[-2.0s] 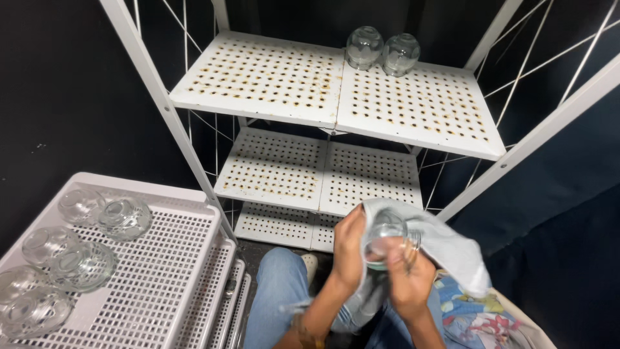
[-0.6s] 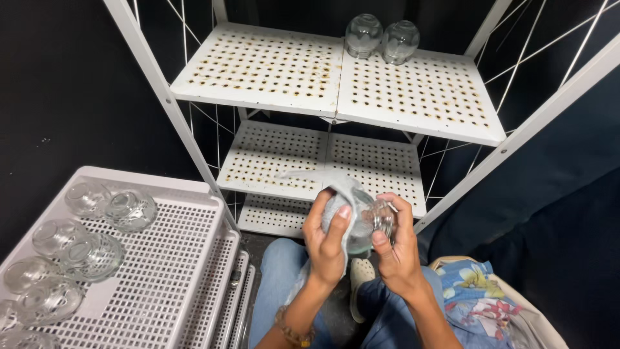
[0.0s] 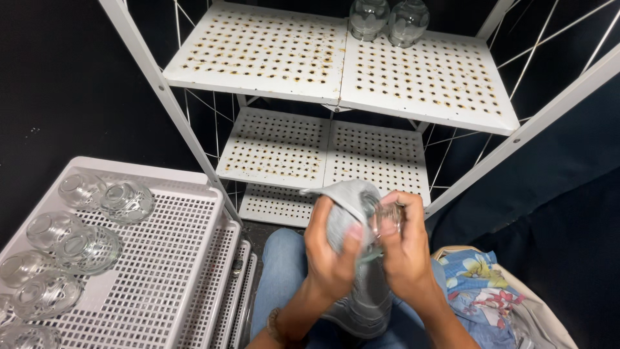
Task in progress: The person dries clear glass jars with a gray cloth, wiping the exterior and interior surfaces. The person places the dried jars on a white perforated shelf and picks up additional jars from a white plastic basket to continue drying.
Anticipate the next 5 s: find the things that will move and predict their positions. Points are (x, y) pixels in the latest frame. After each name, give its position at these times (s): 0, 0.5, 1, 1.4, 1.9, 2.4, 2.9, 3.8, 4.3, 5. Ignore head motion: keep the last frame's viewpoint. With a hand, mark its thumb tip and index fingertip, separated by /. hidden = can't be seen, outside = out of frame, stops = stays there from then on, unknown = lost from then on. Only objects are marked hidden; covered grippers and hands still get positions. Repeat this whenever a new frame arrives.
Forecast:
clear round glass jar: (369, 223) (393, 189) (402, 154) (399, 162) (398, 165) (392, 171) (406, 179) (425, 197) hidden hidden
gray cloth: (353, 233) (358, 185) (372, 171) (376, 159) (371, 168) (358, 202) (394, 155) (402, 212) (360, 175) (405, 188)
left hand: (358, 228)/(355, 202) (385, 216)/(362, 183) (407, 164)/(381, 126) (409, 168)/(392, 141) (387, 160)/(381, 138) (376, 143)/(396, 148) (414, 197)/(412, 186) (399, 201)/(381, 169) (414, 183)/(420, 185) (422, 214)/(425, 176)
right hand: (388, 228)/(386, 211) (403, 198)/(386, 190) (416, 158)/(406, 171) (409, 167)/(400, 173) (389, 186)/(414, 165) (376, 203)/(421, 172) (400, 192)/(403, 185) (422, 205)/(427, 191) (400, 211)/(406, 194) (404, 209)/(432, 191)

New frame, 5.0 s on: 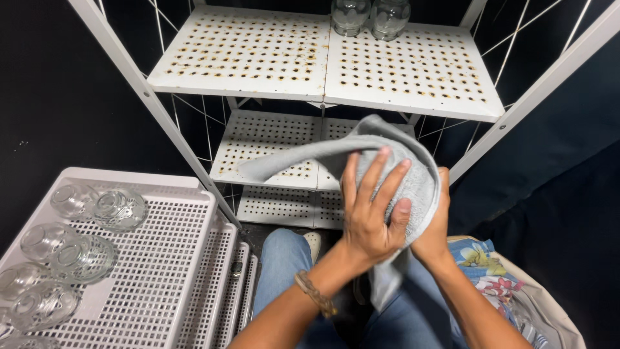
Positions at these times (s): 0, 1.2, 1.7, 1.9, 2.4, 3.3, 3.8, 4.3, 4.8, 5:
clear round glass jar: hidden (385, 154) (358, 189) (353, 181) (364, 173) (368, 168) (359, 175) stops
gray cloth: (387, 179) (359, 205) (339, 165) (331, 158) (323, 173) (320, 169) (307, 171) (310, 176) (308, 170) (314, 170)
left hand: (406, 204)/(406, 167) (357, 179)/(371, 185) (333, 157)/(345, 154) (332, 154)/(343, 148) (336, 162)/(348, 158) (345, 197)/(339, 177) (335, 188)/(327, 176) (340, 184)/(331, 173) (335, 187)/(327, 176) (334, 181)/(325, 166)
right hand: (392, 201)/(420, 181) (395, 173)/(404, 171) (379, 203)/(371, 188) (364, 206)/(377, 174) (341, 205)/(385, 145) (382, 179)/(384, 161) (372, 191)/(374, 152) (365, 189)/(370, 158) (361, 201)/(373, 153) (356, 217)/(375, 158)

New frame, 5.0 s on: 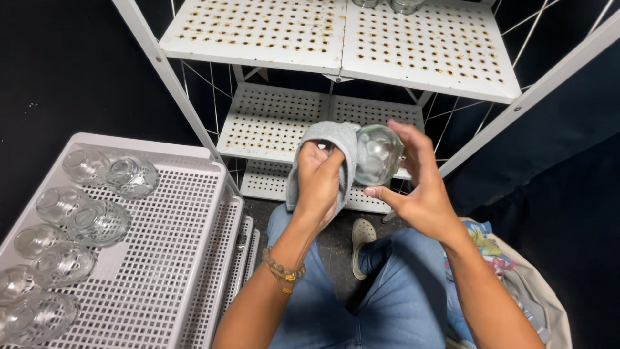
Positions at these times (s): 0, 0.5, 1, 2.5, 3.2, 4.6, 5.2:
clear round glass jar: (376, 155) (381, 138) (372, 131) (380, 135) (365, 156) (370, 158) (373, 158)
gray cloth: (327, 145) (333, 127) (323, 126) (331, 129) (314, 150) (313, 161) (317, 160)
left hand: (347, 157)/(338, 143) (353, 139)/(338, 121) (346, 136)/(332, 118) (354, 135)/(342, 118) (336, 167)/(330, 151) (343, 183)/(329, 196) (344, 176)/(341, 170)
right hand: (370, 192)/(392, 135) (385, 162)/(394, 116) (369, 167)/(390, 112) (377, 172)/(406, 111) (362, 193)/(386, 136) (364, 201)/(385, 134) (364, 203)/(395, 142)

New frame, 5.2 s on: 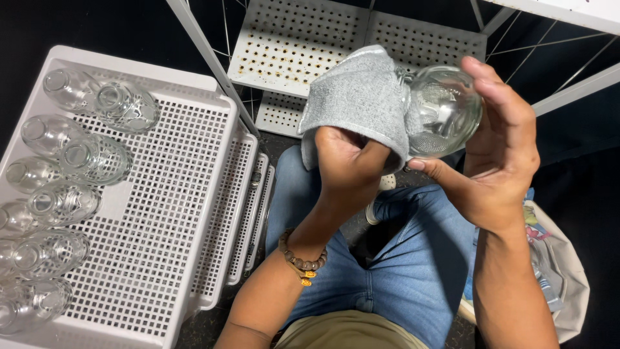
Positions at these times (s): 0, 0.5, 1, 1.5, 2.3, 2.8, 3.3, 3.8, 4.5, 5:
clear round glass jar: (441, 111) (430, 111) (424, 105) (429, 110) (424, 117) (429, 127) (429, 120) (440, 120) stops
gray cloth: (356, 105) (349, 101) (347, 100) (353, 108) (348, 114) (359, 114) (357, 116) (365, 119) stops
left hand: (391, 131)/(388, 124) (383, 131)/(376, 132) (389, 135)/(376, 116) (391, 143)/(373, 138) (378, 143)/(374, 122) (386, 136)/(373, 101) (387, 140)/(372, 116) (394, 142)/(383, 124) (393, 150)/(379, 131) (395, 151)/(372, 129)
right hand: (414, 172)/(485, 89) (408, 173)/(459, 83) (425, 165)/(460, 78) (439, 151)/(460, 81) (416, 170)/(458, 94) (431, 166)/(457, 94) (411, 177)/(460, 101) (431, 180)/(469, 116) (415, 187)/(466, 100) (418, 189)/(470, 92)

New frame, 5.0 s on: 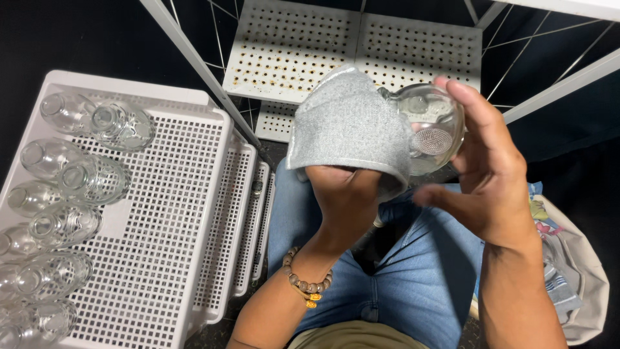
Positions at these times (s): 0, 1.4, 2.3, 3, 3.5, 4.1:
clear round glass jar: (426, 129) (445, 113) (442, 123) (439, 130) (443, 136) (436, 155)
gray cloth: (349, 128) (368, 117) (370, 116) (370, 117) (361, 126) (354, 149)
left hand: (384, 158)/(360, 137) (393, 140)/(387, 106) (398, 128)/(386, 94) (396, 130)/(399, 104) (384, 144)/(371, 111) (385, 176)/(386, 159)
right hand: (410, 196)/(454, 94) (425, 171)/(462, 96) (415, 177)/(466, 85) (411, 189)/(466, 97) (430, 197)/(481, 107) (416, 220)/(467, 138)

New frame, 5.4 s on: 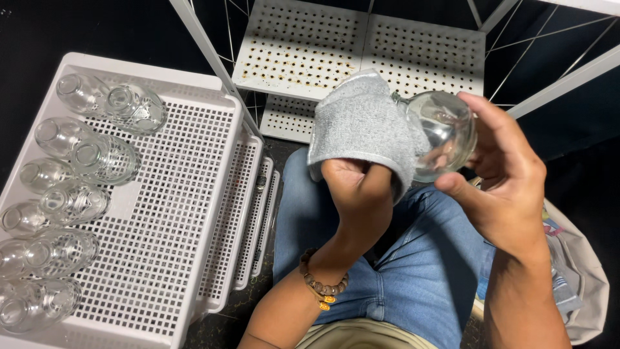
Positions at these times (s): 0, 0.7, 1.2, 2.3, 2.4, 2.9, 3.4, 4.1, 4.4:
left hand: (391, 156)/(385, 134) (387, 155)/(386, 135) (388, 149)/(378, 123) (385, 148)/(378, 120) (384, 151)/(378, 123) (391, 151)/(382, 124) (392, 152)/(378, 123) (394, 155)/(371, 122) (389, 154)/(371, 121)
right hand: (435, 189)/(467, 102) (434, 204)/(471, 114) (438, 194)/(480, 112) (432, 201)/(465, 105) (422, 193)/(460, 103) (434, 185)/(459, 136) (431, 190)/(449, 143) (447, 201)/(473, 118) (427, 188)/(472, 111)

